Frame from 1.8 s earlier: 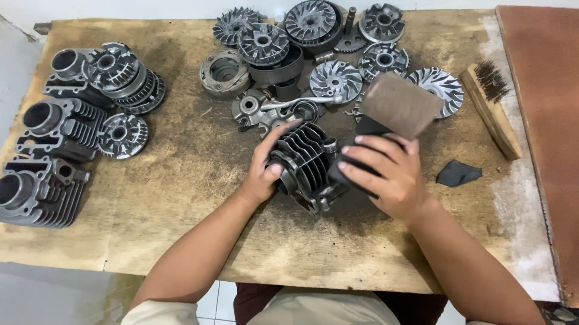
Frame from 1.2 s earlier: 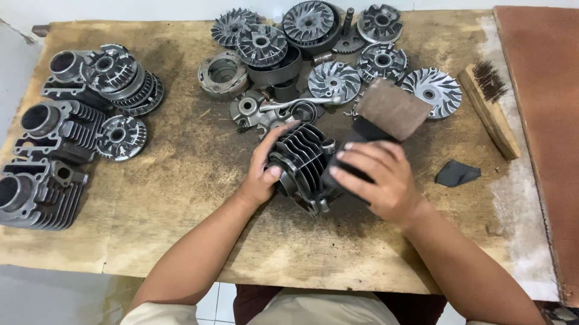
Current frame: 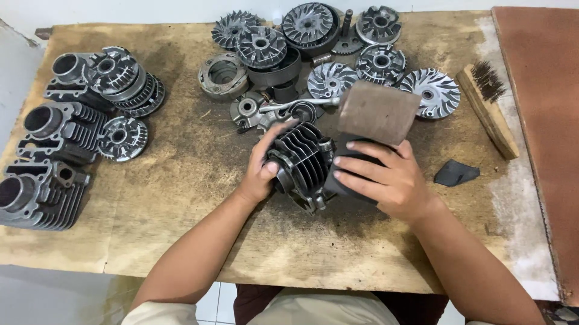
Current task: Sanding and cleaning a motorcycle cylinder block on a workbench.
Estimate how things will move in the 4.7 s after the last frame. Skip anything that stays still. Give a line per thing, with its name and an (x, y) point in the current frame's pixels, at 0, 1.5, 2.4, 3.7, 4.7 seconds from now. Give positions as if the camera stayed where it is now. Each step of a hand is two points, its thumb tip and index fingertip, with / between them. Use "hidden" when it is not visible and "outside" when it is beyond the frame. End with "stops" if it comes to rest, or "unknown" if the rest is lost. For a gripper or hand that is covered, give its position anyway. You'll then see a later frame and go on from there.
curled sandpaper strip with brown backing: (370, 142) (376, 139) (395, 124) (366, 138) (388, 123)
left hand: (281, 172)/(297, 124) (282, 176)/(299, 125) (280, 159)/(295, 121) (288, 150)/(296, 134) (286, 148)/(295, 133)
right hand: (361, 187)/(335, 177) (344, 171)/(332, 159) (368, 149)/(350, 137) (347, 173)/(330, 165) (363, 155)/(343, 145)

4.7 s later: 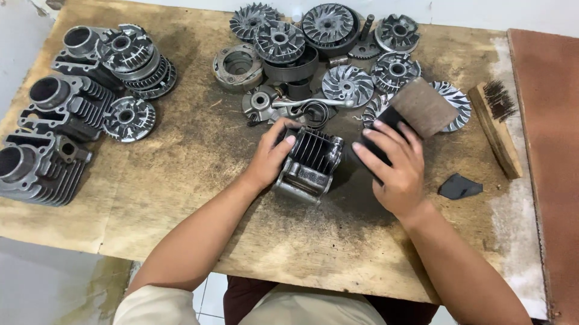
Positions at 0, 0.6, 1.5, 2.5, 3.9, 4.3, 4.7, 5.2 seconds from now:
curled sandpaper strip with brown backing: (400, 126) (374, 138) (375, 131) (362, 143) (357, 134) (351, 140) (347, 133) (402, 146)
left hand: (294, 141)/(302, 128) (298, 143)/(303, 129) (303, 145)/(306, 130) (305, 145)/(308, 130) (306, 146)/(308, 130) (307, 147)/(309, 130) (298, 144)/(311, 130) (308, 153)/(310, 129)
right hand: (372, 156)/(352, 144) (349, 172)/(330, 168) (350, 169)/(333, 162) (335, 187)/(324, 168) (333, 189)/(315, 163) (335, 177)/(317, 149) (324, 185)/(305, 154) (419, 148)/(398, 125)

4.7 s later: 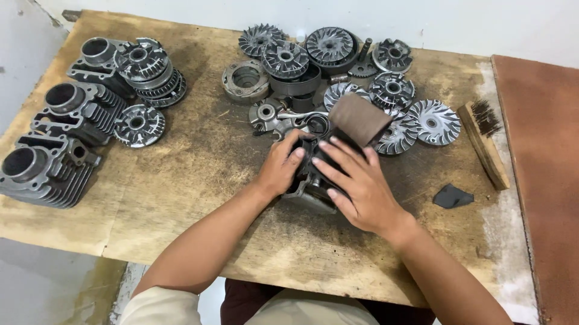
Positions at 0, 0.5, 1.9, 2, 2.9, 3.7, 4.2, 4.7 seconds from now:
dark finned motorcycle cylinder block: (309, 175) (323, 176) (318, 184) (317, 184) (320, 186) (327, 160) (341, 169) (336, 169)
curled sandpaper strip with brown backing: (351, 141) (402, 154) (402, 192) (406, 193) (413, 204) (427, 187) (424, 185) (418, 178)
left hand: (304, 151)/(316, 139) (313, 160)/(315, 139) (317, 187)/(313, 149) (316, 188)/(313, 151) (319, 193)/(317, 155) (329, 177)/(307, 147) (349, 196)/(332, 172) (337, 208)/(321, 131)
right hand: (329, 189)/(311, 160) (417, 156)/(397, 135) (333, 223)/(329, 179) (337, 220)/(334, 177) (333, 216)/(335, 176) (403, 176)/(392, 148) (394, 177)/(388, 145) (415, 172)/(399, 143)

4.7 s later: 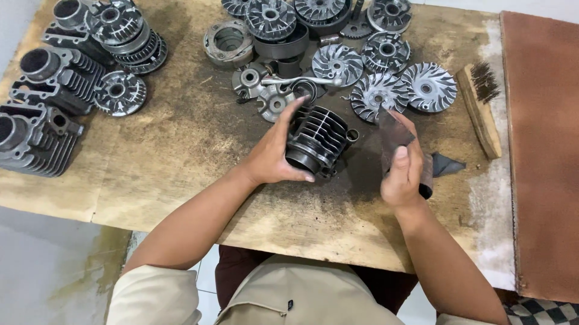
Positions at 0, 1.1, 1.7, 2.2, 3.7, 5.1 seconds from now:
dark finned motorcycle cylinder block: (318, 143) (314, 145) (313, 146) (314, 146) (314, 155) (316, 151)
curled sandpaper strip with brown backing: (403, 153) (402, 122) (371, 116) (376, 116) (402, 129) (369, 121)
left hand: (318, 184)/(303, 102) (317, 185)/(301, 105) (314, 186)/(302, 107) (313, 186)/(302, 107) (316, 194)/(309, 115) (322, 184)/(313, 113)
right hand: (399, 147)/(385, 114) (374, 157)/(341, 149) (358, 150)/(345, 154) (358, 148)/(343, 149) (360, 151)/(345, 141) (343, 150)/(323, 144)

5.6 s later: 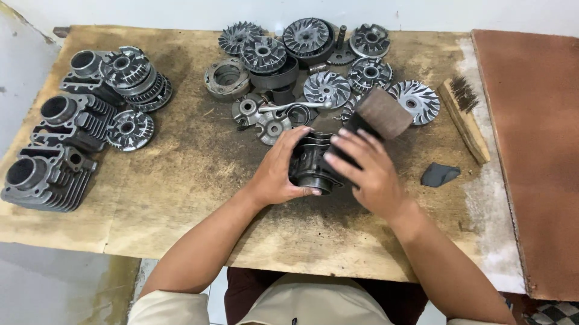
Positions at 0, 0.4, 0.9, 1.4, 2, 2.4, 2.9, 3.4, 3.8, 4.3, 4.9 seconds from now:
dark finned motorcycle cylinder block: (316, 162) (316, 161) (316, 162) (316, 162) (314, 161) (313, 160) (308, 157) (308, 160) (315, 161) (311, 162) (304, 163)
curled sandpaper strip with brown backing: (369, 131) (369, 140) (372, 135) (380, 141) (379, 147) (372, 152) (382, 137) (385, 143) (383, 151) (389, 139) (374, 139)
left hand: (323, 195)/(309, 129) (321, 193)/(308, 129) (318, 183)/(311, 124) (297, 174)/(310, 122) (292, 172)/(308, 121) (294, 169)/(306, 119) (294, 169)/(301, 118) (300, 197)/(301, 125) (315, 198)/(336, 126) (316, 184)/(304, 127) (313, 193)/(296, 130)
right hand: (342, 163)/(324, 154) (350, 166)/(329, 160) (346, 173)/(327, 165) (350, 171)/(334, 159) (350, 174)/(333, 166) (342, 180)/(327, 174) (360, 158)/(338, 146) (360, 161)/(342, 142) (357, 168)/(345, 143) (359, 158)/(339, 150) (338, 178)/(324, 175)

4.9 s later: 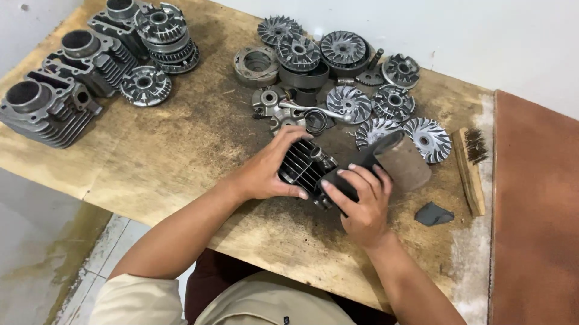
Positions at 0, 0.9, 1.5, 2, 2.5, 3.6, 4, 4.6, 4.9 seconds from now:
dark finned motorcycle cylinder block: (308, 169) (303, 168) (305, 164) (306, 161) (305, 161) (303, 158) (303, 157) (305, 157) (307, 155)
curled sandpaper strip with brown backing: (380, 165) (375, 169) (373, 170) (384, 171) (385, 175) (370, 161) (367, 158) (368, 156) (387, 156)
left hand: (308, 200)/(309, 136) (304, 190)/(304, 133) (303, 179)/(302, 130) (301, 169)/(302, 126) (300, 170)/(301, 128) (292, 155)/(297, 122) (292, 155)/(297, 120) (292, 154)/(296, 121) (292, 148)/(296, 120)
right hand: (335, 193)/(322, 187) (335, 193)/(318, 181) (334, 199)/(320, 187) (344, 187)/(333, 172) (354, 197)/(336, 171) (342, 185)/(324, 179) (336, 191)/(320, 186) (345, 185)/(328, 181) (364, 177)/(349, 158)

